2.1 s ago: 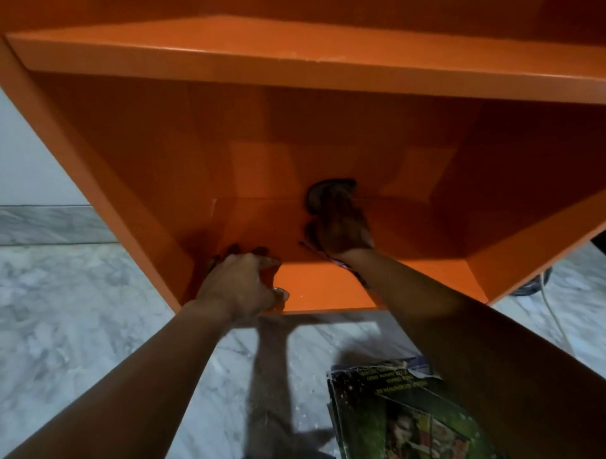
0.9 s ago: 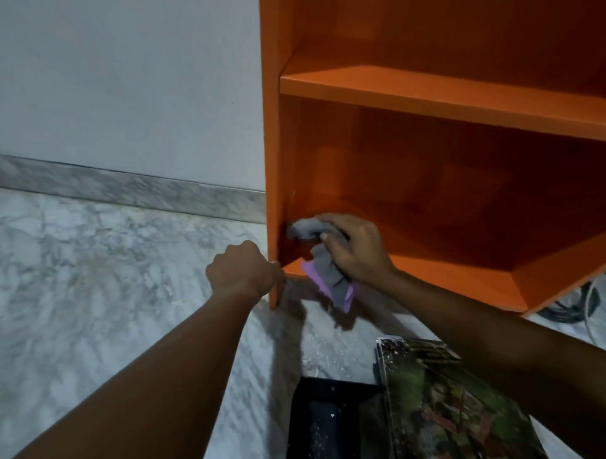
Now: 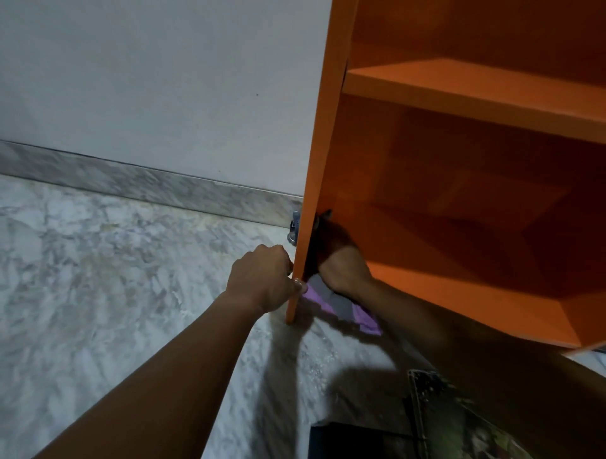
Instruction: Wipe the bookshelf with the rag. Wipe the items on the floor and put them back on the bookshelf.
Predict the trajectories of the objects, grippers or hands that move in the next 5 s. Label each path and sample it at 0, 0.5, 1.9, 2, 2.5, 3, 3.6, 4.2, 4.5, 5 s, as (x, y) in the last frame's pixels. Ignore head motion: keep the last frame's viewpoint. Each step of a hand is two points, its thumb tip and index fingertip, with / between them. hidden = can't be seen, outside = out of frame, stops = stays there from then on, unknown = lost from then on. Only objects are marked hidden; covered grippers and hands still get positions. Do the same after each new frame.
gray and purple rag: (331, 298) (315, 331) outside outside outside outside outside outside outside outside
worn green Misteri magazine: (469, 431) (469, 431) (455, 439) (454, 441) (474, 425) outside (500, 423) outside (506, 408) (525, 370)
left hand: (309, 282)/(288, 272) (291, 307)/(299, 292) outside outside outside unknown
right hand: (316, 247)/(315, 246) (307, 312)/(291, 290) outside outside outside outside outside outside outside outside

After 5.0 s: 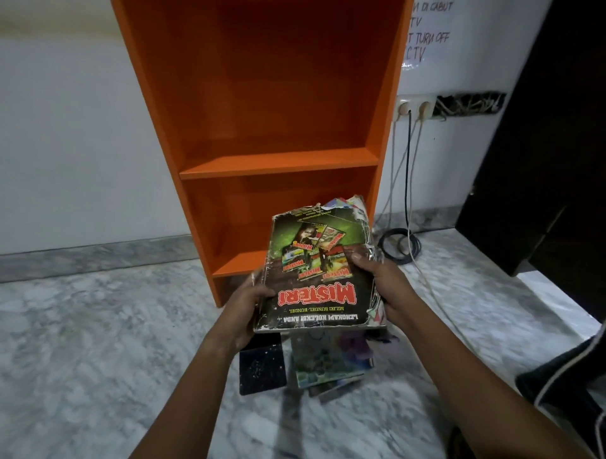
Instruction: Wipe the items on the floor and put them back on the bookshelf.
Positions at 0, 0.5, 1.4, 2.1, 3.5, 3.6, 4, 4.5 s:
gray and purple rag: (360, 345) (295, 306) (349, 369) (287, 287) (338, 202) (334, 193) (300, 162) (237, 173)
worn green Misteri magazine: (317, 268) (267, 273) (264, 278) (266, 255) (256, 136) (256, 127) (225, 105) (193, 78)
left hand: (276, 296)/(275, 275) (280, 271)/(303, 286) (218, 241)/(243, 234) (267, 256)/(291, 268) (214, 172)/(222, 150) (213, 153)/(213, 145) (187, 131)/(182, 123) (177, 120)/(171, 111)
right hand: (350, 259)/(347, 259) (291, 336)/(280, 306) (321, 291)/(314, 297) (288, 298)/(275, 276) (302, 132)/(301, 134) (300, 122)/(299, 125) (265, 98)/(268, 104) (205, 115)/(216, 120)

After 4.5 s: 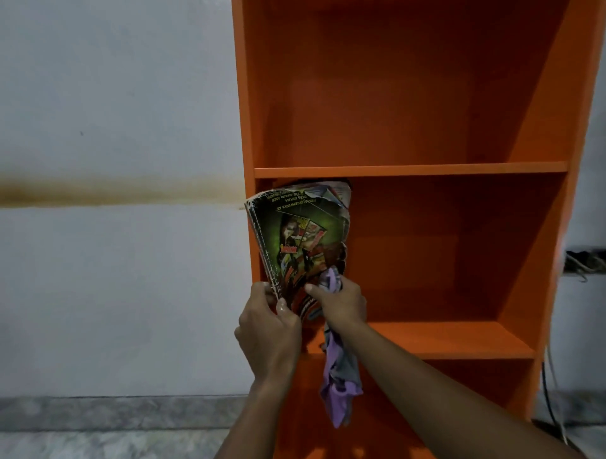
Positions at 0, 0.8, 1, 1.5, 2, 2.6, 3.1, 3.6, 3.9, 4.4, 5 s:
gray and purple rag: (338, 360) (315, 367) (317, 370) (310, 363) (318, 353) (320, 361) (318, 371) (350, 412) outside outside outside
worn green Misteri magazine: (301, 248) (275, 252) (277, 253) (282, 253) (277, 252) (277, 256) (279, 256) (284, 276) (286, 263) stops
left hand: (281, 299)/(276, 290) (282, 310)/(282, 298) (283, 308)/(282, 300) (276, 312)/(276, 312) (278, 310)/(278, 302) (279, 311)/(278, 304) (281, 311)/(277, 311) (302, 361)/(297, 356) outside outside outside
right hand: (306, 285)/(316, 288) (281, 294)/(283, 303) (281, 295)/(282, 308) (275, 284)/(282, 305) (281, 279)/(291, 300) (284, 286)/(301, 308) (285, 291)/(301, 316) (335, 325)/(351, 360) outside outside outside

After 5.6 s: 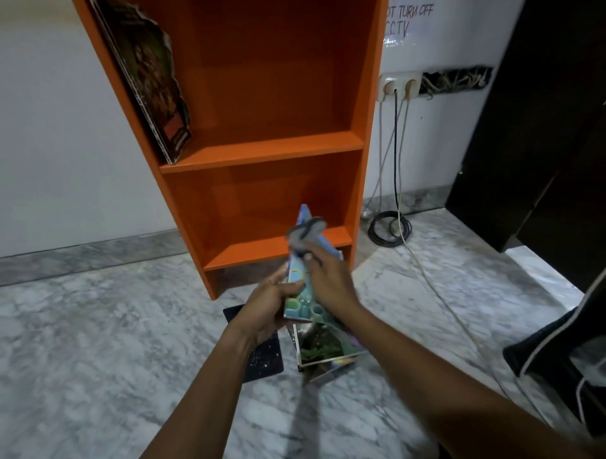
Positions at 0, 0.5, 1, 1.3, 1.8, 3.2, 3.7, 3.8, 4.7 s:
gray and purple rag: (309, 241) (308, 276) (301, 228) (364, 243) (325, 240) (337, 304) (286, 307) (305, 267) (258, 144)
blue math textbook: (308, 289) (283, 246) (315, 249) (326, 264) (298, 232) (250, 252) (227, 231) (241, 222) (183, 68)
left hand: (304, 286)/(309, 263) (277, 266)/(281, 248) (295, 269)/(300, 248) (294, 266)/(304, 243) (293, 235)/(263, 222) (218, 249)/(193, 260) (233, 224)/(240, 220) (236, 215)/(247, 212) (176, 119)/(166, 114)
right hand: (310, 256)/(298, 245) (331, 291)/(314, 275) (303, 250)/(293, 225) (361, 252)/(356, 247) (318, 254)/(318, 250) (293, 260)/(305, 256) (295, 258)/(274, 238) (294, 228)/(281, 226) (243, 92)/(245, 96)

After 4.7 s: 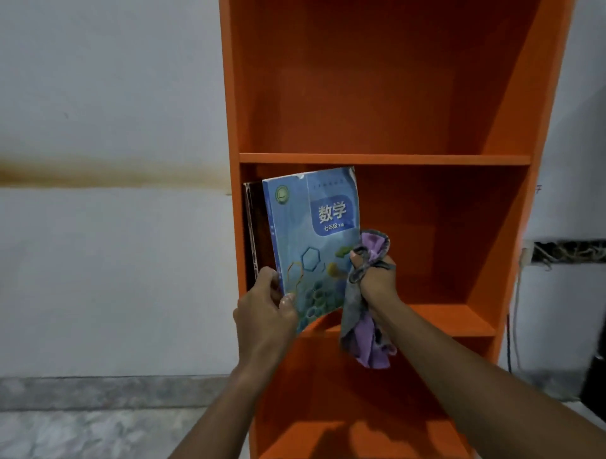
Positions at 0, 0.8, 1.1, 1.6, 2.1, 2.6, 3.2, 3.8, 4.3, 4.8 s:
gray and purple rag: (363, 312) (304, 309) (303, 305) (365, 436) outside outside outside outside outside outside
blue math textbook: (312, 244) (268, 246) stops
left hand: (292, 292)/(287, 292) (270, 290)/(258, 298) (272, 292)/(257, 302) (317, 387)/(310, 378) outside outside outside outside outside outside
right hand: (353, 257)/(354, 259) (295, 286)/(290, 295) (296, 283)/(287, 285) (350, 386)/(348, 389) outside outside outside outside outside outside

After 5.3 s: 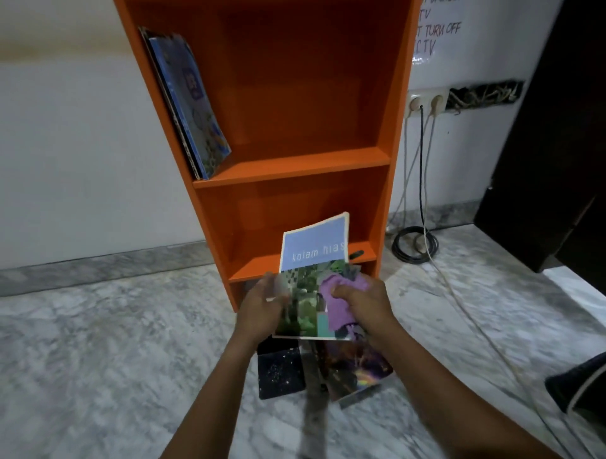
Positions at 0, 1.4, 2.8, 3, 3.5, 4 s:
gray and purple rag: (341, 298) (313, 314) (337, 246) (312, 213) (256, 176) (250, 188)
kolam hias pond book: (312, 277) (247, 275) (250, 195) (259, 137) (207, 98) (183, 76)
left hand: (291, 287)/(284, 264) (242, 285)/(244, 281) (237, 207)/(243, 201) (248, 137)/(234, 151) (228, 122)/(231, 118) (189, 101)/(189, 93)
right hand: (335, 287)/(344, 287) (306, 291)/(315, 302) (302, 214)/(295, 217) (293, 170)/(291, 181) (251, 157)/(248, 146) (222, 148)/(235, 139)

